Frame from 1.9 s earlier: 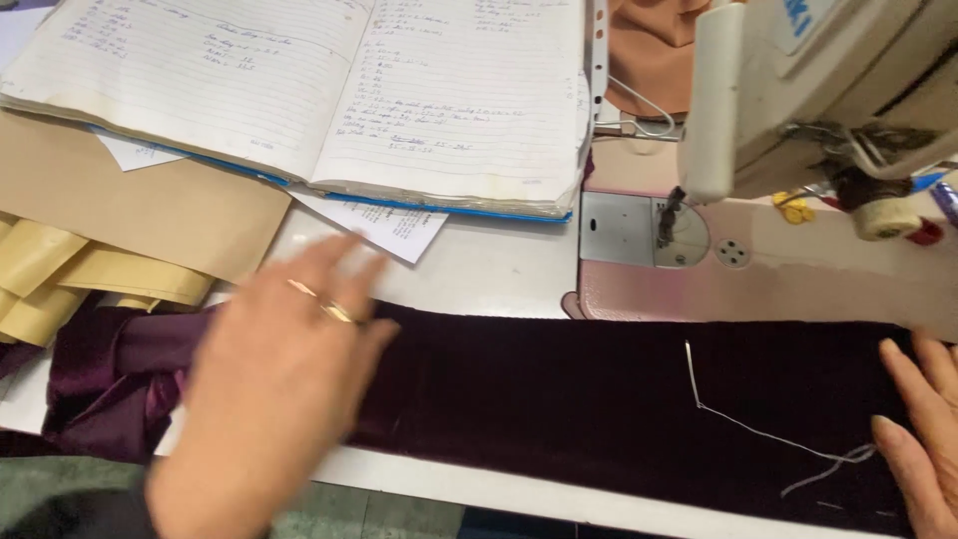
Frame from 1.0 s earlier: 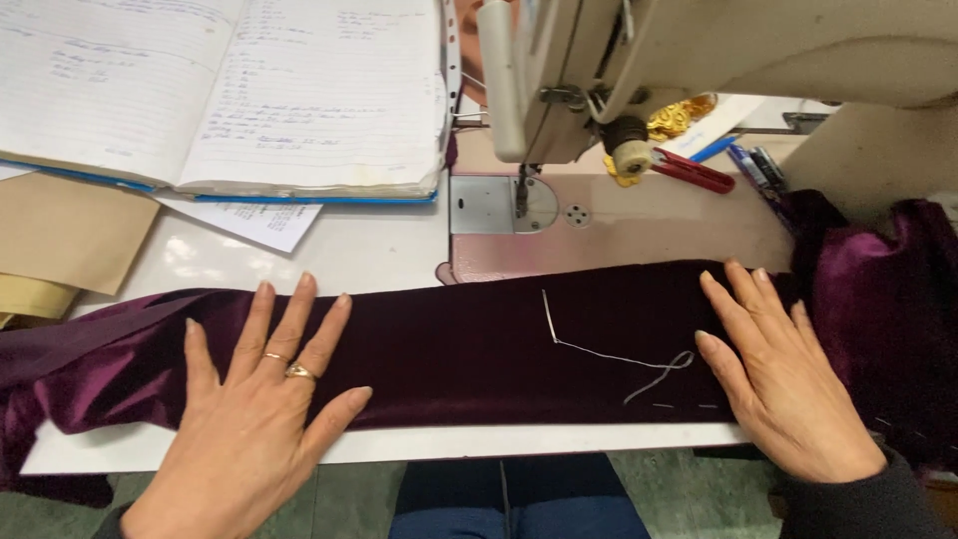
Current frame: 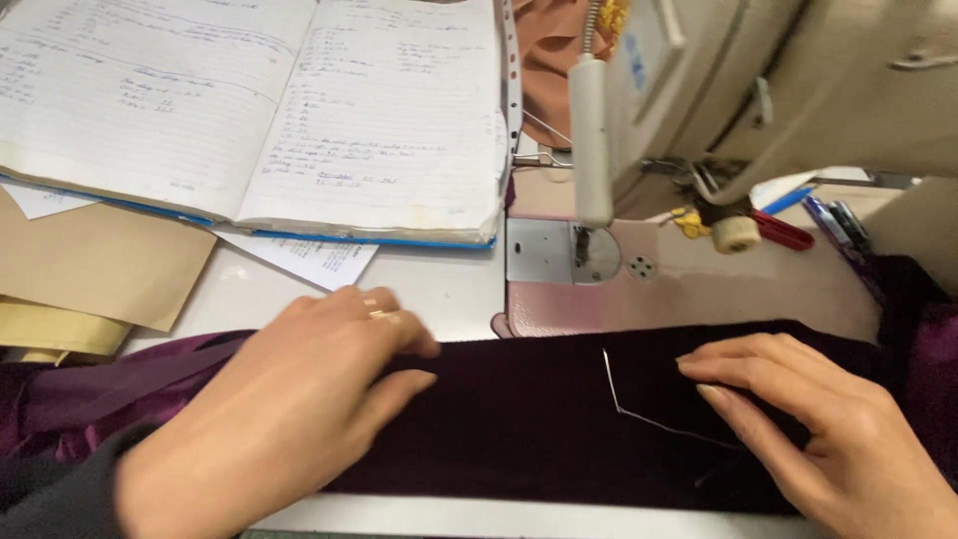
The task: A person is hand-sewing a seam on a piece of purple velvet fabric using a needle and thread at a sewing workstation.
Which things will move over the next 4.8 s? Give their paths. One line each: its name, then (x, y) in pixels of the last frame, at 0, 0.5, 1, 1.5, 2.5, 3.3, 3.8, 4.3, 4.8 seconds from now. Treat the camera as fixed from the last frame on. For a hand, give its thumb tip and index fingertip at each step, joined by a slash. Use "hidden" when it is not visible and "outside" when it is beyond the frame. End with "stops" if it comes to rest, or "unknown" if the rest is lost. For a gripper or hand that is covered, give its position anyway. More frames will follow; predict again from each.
sewing needle with white thread: (612, 382) (612, 382) (612, 382) (612, 382) (612, 382) (612, 382) (612, 388) (666, 444) (669, 454)
left hand: (426, 379)/(426, 364) (477, 359)/(470, 345) (472, 361)/(464, 364) (474, 353)/(458, 363) (376, 451)/(361, 352) (535, 485)/(534, 419) (603, 468)/(610, 418) (665, 461)/(656, 459) (684, 464)/(708, 452)
right hand: (706, 401)/(677, 377) (629, 445)/(608, 420) (629, 445)/(599, 408) (626, 443)/(596, 408) (732, 434)/(700, 408) (674, 447)/(661, 427) (676, 444)/(667, 435) (710, 462)/(719, 464) (760, 466)/(736, 452)

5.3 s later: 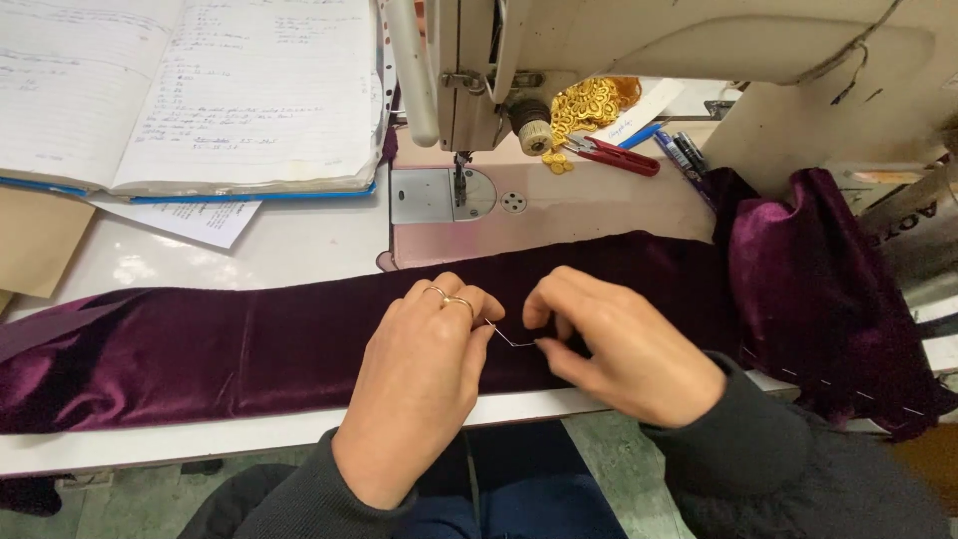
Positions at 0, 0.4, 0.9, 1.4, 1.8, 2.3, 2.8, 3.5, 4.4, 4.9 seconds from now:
sewing needle with white thread: (498, 332) (503, 334) (524, 333) (530, 333) (555, 313) (546, 366) (555, 369) (553, 369) (550, 370) (544, 375)
left hand: (484, 330)/(494, 324) (486, 333)/(493, 323) (516, 342)/(513, 343) (525, 339)/(506, 352) (521, 352)/(507, 328) (534, 422)/(522, 377) (535, 422)/(525, 381) (516, 428)/(529, 385) (525, 418)/(506, 380) (515, 413)/(505, 377)
right hand: (548, 346)/(537, 332) (539, 351)/(528, 345) (547, 335)/(545, 333) (538, 338)/(529, 332) (572, 322)/(570, 324) (571, 368)/(562, 375) (578, 369)/(564, 377) (579, 368)/(574, 378) (579, 375)/(570, 377) (559, 373)/(557, 380)

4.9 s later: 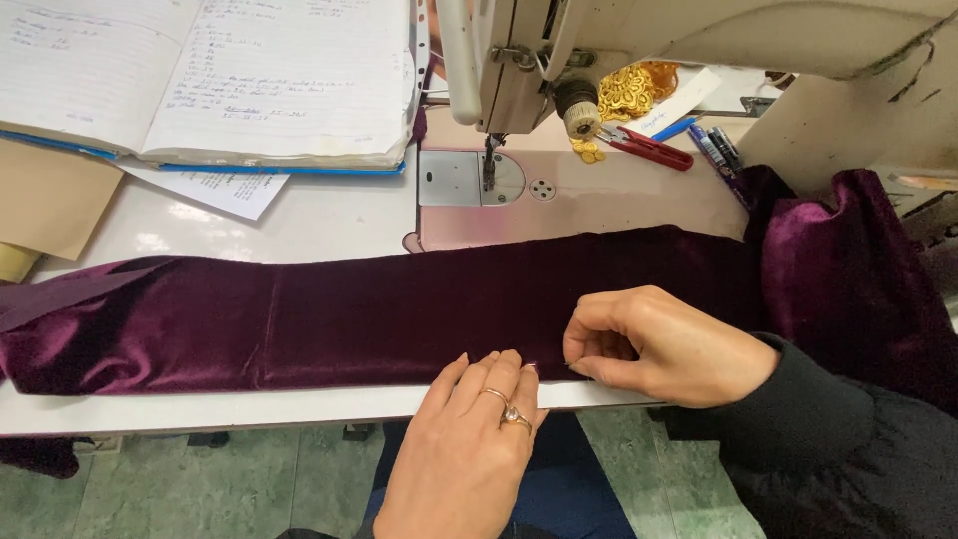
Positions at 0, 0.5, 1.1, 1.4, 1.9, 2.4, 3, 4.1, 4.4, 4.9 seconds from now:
sewing needle with white thread: (567, 367) (566, 365) (536, 365) (531, 366) (522, 321) (536, 335) (626, 258) (739, 218) (751, 209) (710, 232)
left hand: (540, 403)/(531, 367) (536, 401)/(528, 365) (524, 403)/(528, 365) (523, 402)/(524, 370) (507, 407)/(527, 370) (505, 405)/(530, 366) (506, 402)/(532, 366) (514, 399)/(533, 365) (519, 399)/(533, 366) (552, 383)/(545, 350)
right hand: (585, 366)/(583, 373) (592, 371)/(589, 377) (553, 368)/(544, 369) (544, 369)/(544, 369) (525, 319)/(536, 324) (541, 329)/(543, 340) (624, 244)/(630, 260) (758, 182)/(755, 204) (769, 177)/(769, 197) (729, 210)/(725, 219)

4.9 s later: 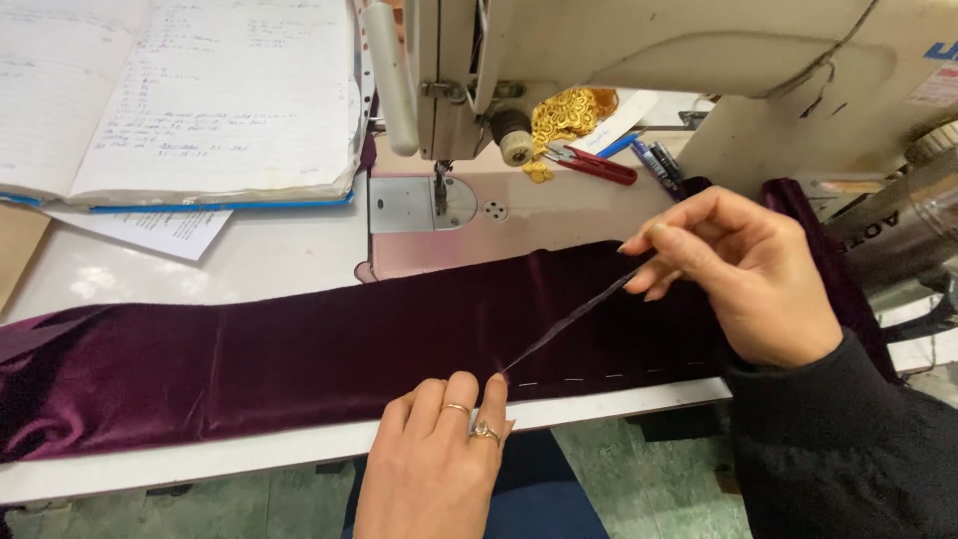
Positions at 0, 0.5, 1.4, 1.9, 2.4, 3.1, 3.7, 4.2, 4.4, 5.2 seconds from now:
sewing needle with white thread: (644, 252) (633, 280) (493, 376) (483, 389) (477, 391) (473, 392) (472, 395) (475, 394) (476, 393) (435, 400)
left hand: (506, 411)/(497, 377) (461, 398)/(435, 331) (464, 457)/(445, 390) (476, 462)/(461, 408) (471, 457)/(461, 408) (460, 455)/(443, 401) (456, 449)/(439, 402) (450, 445)/(430, 403) (449, 443)/(426, 402) (435, 443)/(430, 402)
right hand: (658, 230)/(656, 239) (636, 282)/(640, 297) (514, 381)/(510, 384) (510, 388)/(502, 398) (499, 391)/(493, 399) (495, 391)/(492, 398) (491, 390)/(490, 401) (504, 392)/(508, 404) (507, 389)/(508, 401) (463, 395)/(446, 392)

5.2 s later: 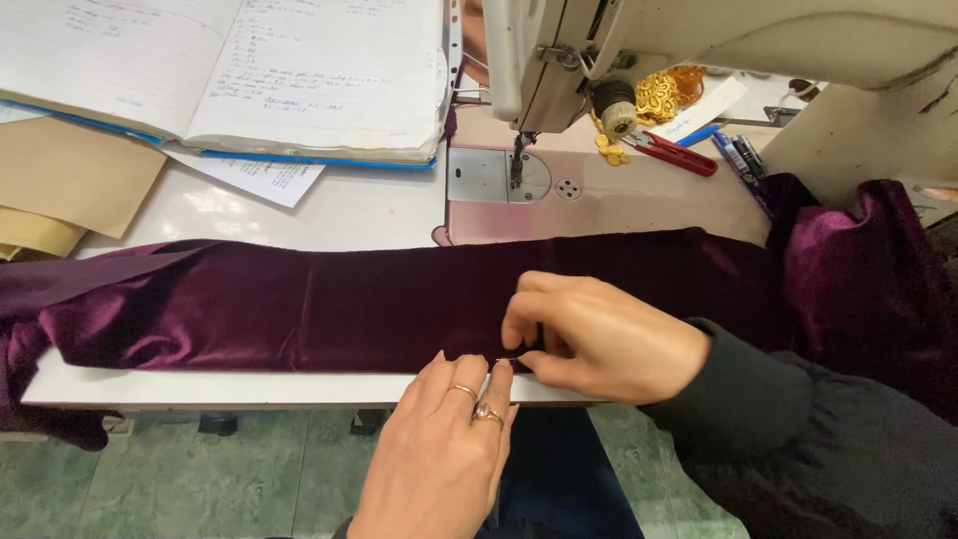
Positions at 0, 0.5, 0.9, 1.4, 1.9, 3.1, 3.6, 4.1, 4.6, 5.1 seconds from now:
sewing needle with white thread: (510, 359) (505, 359) (521, 290) (673, 233) (740, 228) (666, 264) (672, 278) (671, 276) (531, 315) (497, 353)
left hand: (512, 398)/(508, 360) (506, 401)/(504, 361) (492, 398)/(504, 361) (495, 399)/(506, 359) (496, 399)/(507, 358) (506, 391)/(492, 332) (398, 340)/(375, 253) (392, 340)/(369, 253) (404, 355)/(389, 282) (459, 405)/(471, 367)
right hand: (538, 358)/(522, 354) (518, 359)/(521, 359) (526, 280)/(537, 291) (682, 217)/(695, 223) (754, 210)/(767, 214) (677, 277)/(666, 272) (679, 278)/(675, 291) (676, 283)/(676, 289) (558, 323)/(554, 332) (522, 354)/(513, 361)

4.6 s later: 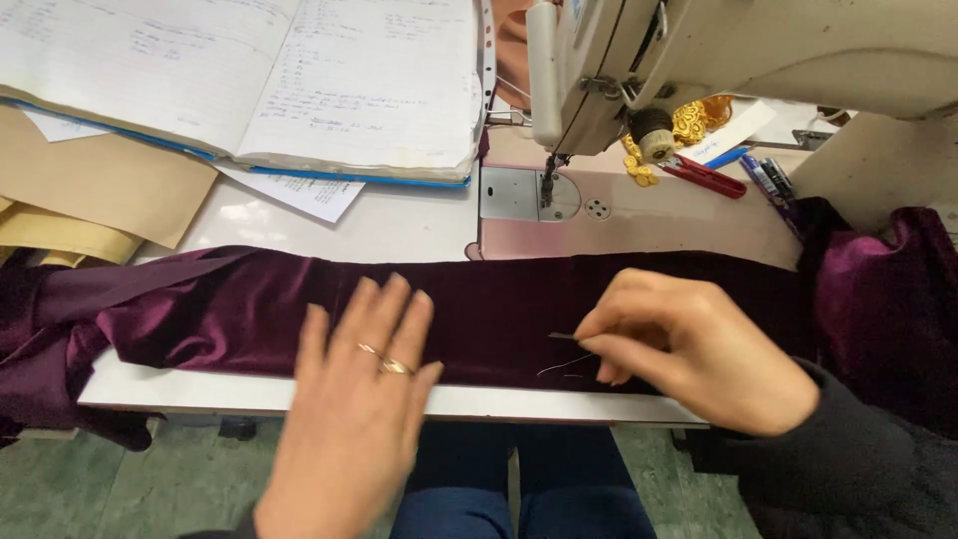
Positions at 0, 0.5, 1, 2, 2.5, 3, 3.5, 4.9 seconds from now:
sewing needle with white thread: (564, 335) (528, 371) (526, 374) (521, 373) (522, 375) (520, 375) (520, 378) (470, 375)
left hand: (439, 371)/(426, 299) (492, 422)/(504, 385) (486, 425)/(503, 383) (478, 429)/(502, 384) (492, 422)/(488, 379) (493, 424)/(486, 379) (481, 414)/(479, 380) (464, 419)/(470, 381)
right hand: (592, 344)/(587, 352) (553, 373)/(543, 380) (550, 375)/(541, 381) (541, 376)/(540, 382) (553, 377)/(541, 383) (537, 374)/(537, 383) (546, 381)/(545, 390) (480, 374)/(486, 371)

